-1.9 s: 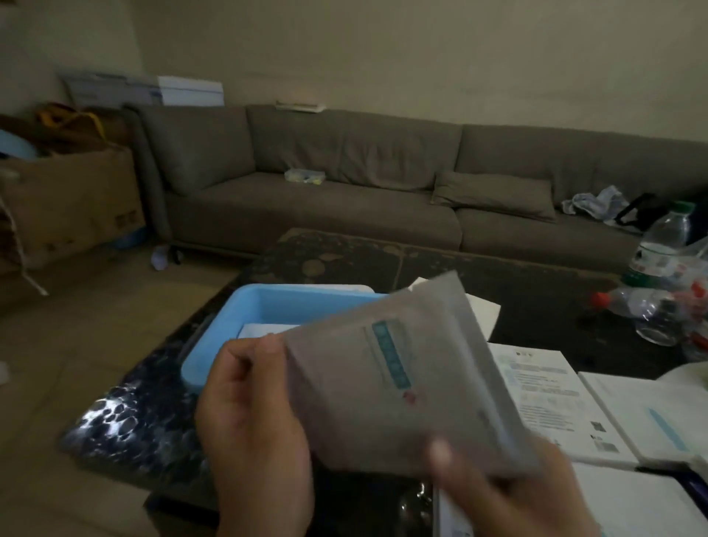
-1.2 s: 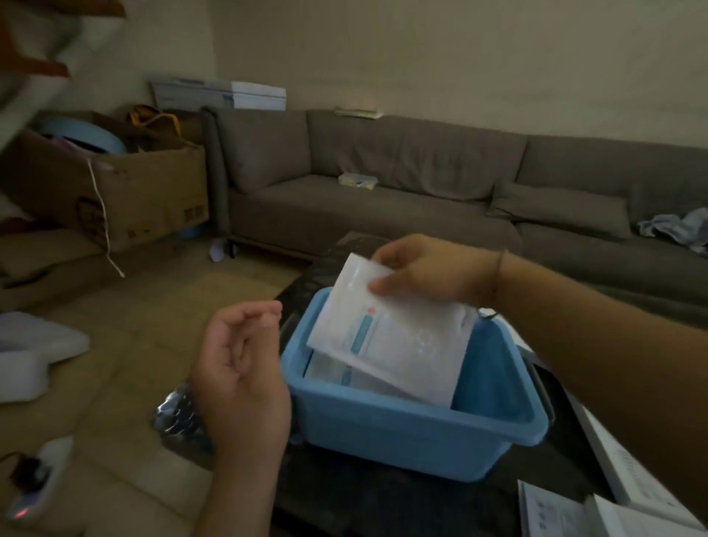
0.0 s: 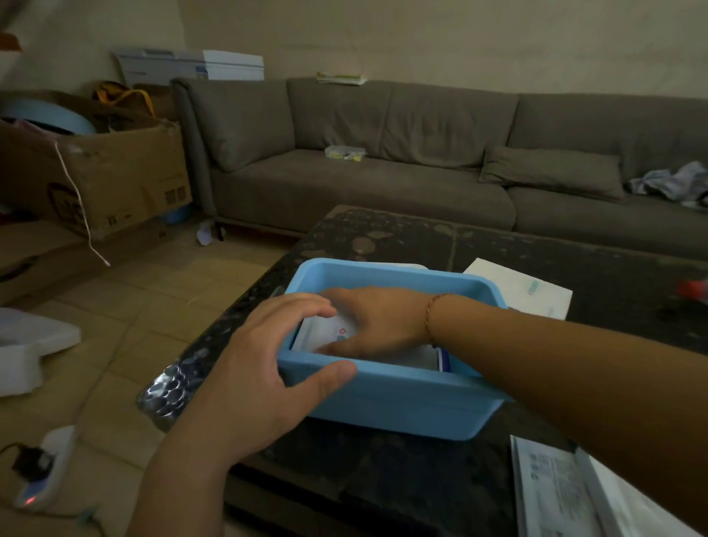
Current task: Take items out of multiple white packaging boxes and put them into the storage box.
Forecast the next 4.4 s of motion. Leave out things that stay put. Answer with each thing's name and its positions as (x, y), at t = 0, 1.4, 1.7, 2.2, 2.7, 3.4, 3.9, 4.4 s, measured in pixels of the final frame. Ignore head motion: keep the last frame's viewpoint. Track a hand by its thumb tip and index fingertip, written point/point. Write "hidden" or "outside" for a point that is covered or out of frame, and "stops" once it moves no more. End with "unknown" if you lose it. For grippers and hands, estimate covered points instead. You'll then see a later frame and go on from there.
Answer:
white sachet with teal label: (360, 343) (380, 331) (380, 331) (380, 331) hidden hidden hidden hidden
white sachet with teal label: (553, 493) outside (644, 459) (468, 246) (369, 339) (358, 337) (371, 333) (361, 334)
left hand: (354, 369)/(342, 308) (599, 497)/(581, 508) (472, 339)/(498, 345) (441, 376)/(432, 375) (284, 277)/(298, 282) (363, 391)/(344, 295) (361, 390)/(342, 295) (360, 380)/(346, 309)
right hand: (314, 348)/(311, 301) outside outside/(647, 503) (477, 169)/(458, 172) (321, 298)/(319, 284) (327, 343)/(326, 293) (383, 299)/(395, 301) (380, 305)/(396, 296)

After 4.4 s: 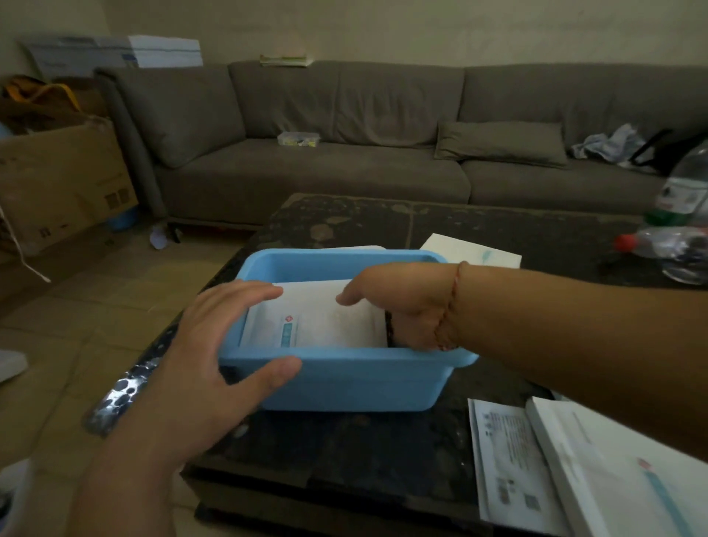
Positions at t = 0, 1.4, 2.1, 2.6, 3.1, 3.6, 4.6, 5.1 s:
white sachet with teal label: (512, 465) (550, 459) (428, 227) (327, 318) (326, 324) (323, 315) (317, 314) (317, 314)
white sachet with teal label: hidden (513, 440) (513, 440) (513, 440) (513, 440) (513, 440) (520, 464) (561, 486)
left hand: (306, 367)/(290, 297) (570, 462)/(559, 475) (416, 341)/(416, 347) (246, 286)/(255, 282) (323, 370)/(305, 335) (320, 368)/(305, 334) outside/(545, 488) (489, 454)/(499, 446)
right hand: (329, 289)/(349, 279) (567, 496)/(547, 460) (464, 177)/(439, 188) (280, 273)/(276, 275) (271, 298)/(277, 279) (330, 285)/(350, 288) outside/(622, 532) (684, 515)/(665, 532)

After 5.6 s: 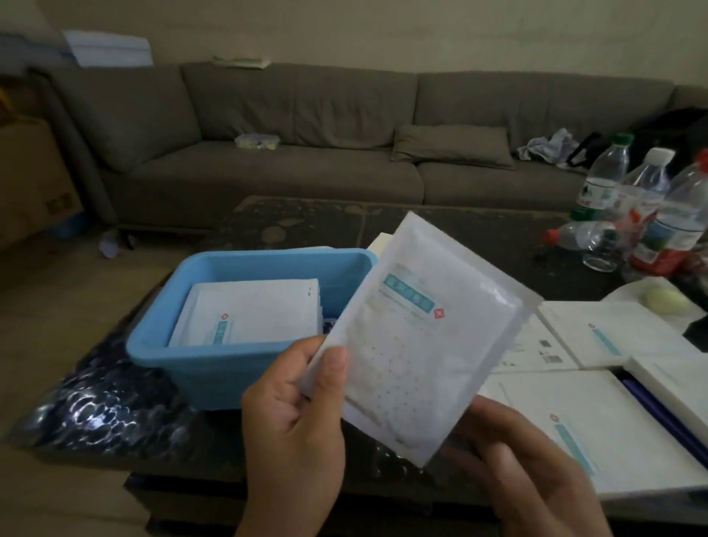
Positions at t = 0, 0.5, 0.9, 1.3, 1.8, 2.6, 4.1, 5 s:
white sachet with teal label: (418, 335) (301, 201) (248, 305) (232, 314) (247, 313) stops
white MXFlower packaging box: (592, 430) (592, 430) (592, 430) (592, 430) (592, 430) (568, 407) (487, 407) (494, 400)
left hand: (361, 335)/(370, 355) (333, 350)/(323, 340) (337, 346)/(322, 340) (354, 346)/(340, 346) (401, 394)/(389, 401) (488, 426)/(462, 347) (433, 370)/(460, 368) (480, 368)/(475, 348)
right hand: (445, 488)/(432, 425) (327, 180)/(316, 179) (248, 280)/(242, 277) (215, 324)/(208, 277) (424, 378)/(435, 359) (694, 417)/(672, 423) (571, 404)/(566, 403) (543, 373)/(542, 364)

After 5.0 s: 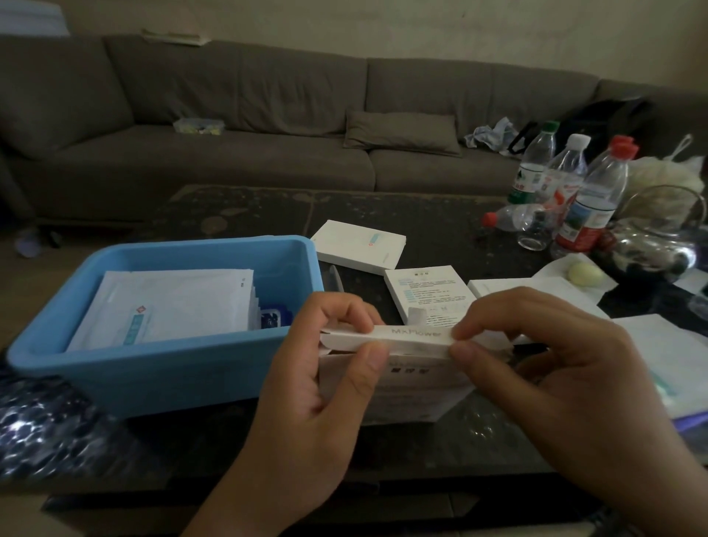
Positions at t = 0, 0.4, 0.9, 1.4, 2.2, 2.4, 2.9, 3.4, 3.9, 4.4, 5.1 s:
white MXFlower packaging box: (409, 379) (410, 375) (409, 371) (409, 371) (405, 367) (404, 366) (400, 363) (397, 361) (400, 362) (399, 365) (460, 306)
left hand: (388, 348)/(384, 329) (390, 340)/(386, 319) (391, 338)/(386, 319) (376, 328)/(377, 327) (397, 350)/(371, 320) (397, 354)/(370, 320) (399, 340)/(370, 310) (396, 339)/(375, 311) (391, 335)/(383, 309) (402, 345)/(381, 313) (460, 371)/(392, 257)
right hand: (454, 348)/(451, 340) (452, 340)/(435, 325) (457, 335)/(433, 318) (475, 267)/(442, 291) (421, 292)/(422, 290) (470, 298)/(457, 277) unknown

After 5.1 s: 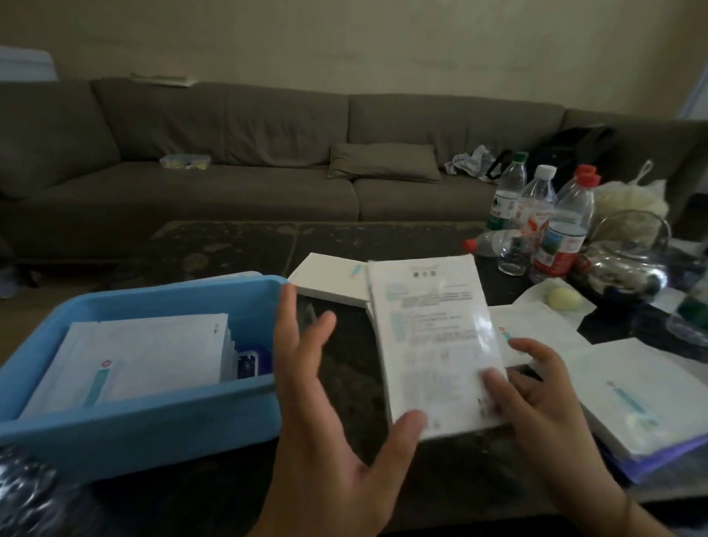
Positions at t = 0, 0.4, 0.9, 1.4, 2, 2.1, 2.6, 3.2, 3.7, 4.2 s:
white MXFlower packaging box: (334, 278) (334, 278) (332, 273) (384, 210) (449, 401) (428, 406) (418, 418) (393, 448) (404, 457) (411, 455)
left hand: (430, 421)/(355, 307) (435, 424)/(415, 356) (411, 399)/(395, 347) (438, 376)/(427, 320) (410, 440)/(391, 380) (427, 465)/(405, 397) (415, 433)/(370, 339) (372, 394)/(364, 378) (353, 427)/(346, 423) (367, 426)/(360, 429)
right hand: (476, 365)/(499, 340) (438, 302)/(453, 286) (343, 300)/(351, 270) (395, 189)/(401, 181) (421, 312)/(415, 292) (466, 270)/(461, 252) (438, 404)/(441, 349) (440, 471)/(408, 380) (434, 467)/(411, 385) (419, 447)/(408, 379)

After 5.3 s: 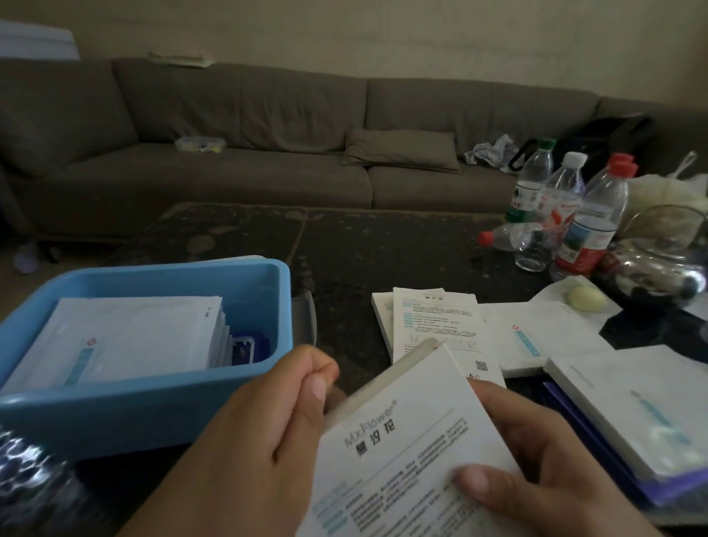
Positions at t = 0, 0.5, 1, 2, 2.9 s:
white MXFlower packaging box: (409, 465) (404, 476) (395, 389) (372, 408) (346, 423)
right hand: (456, 462)/(419, 375) (456, 440)/(407, 359) (442, 441)/(436, 339) (429, 364)/(405, 331) (420, 333)/(380, 307)

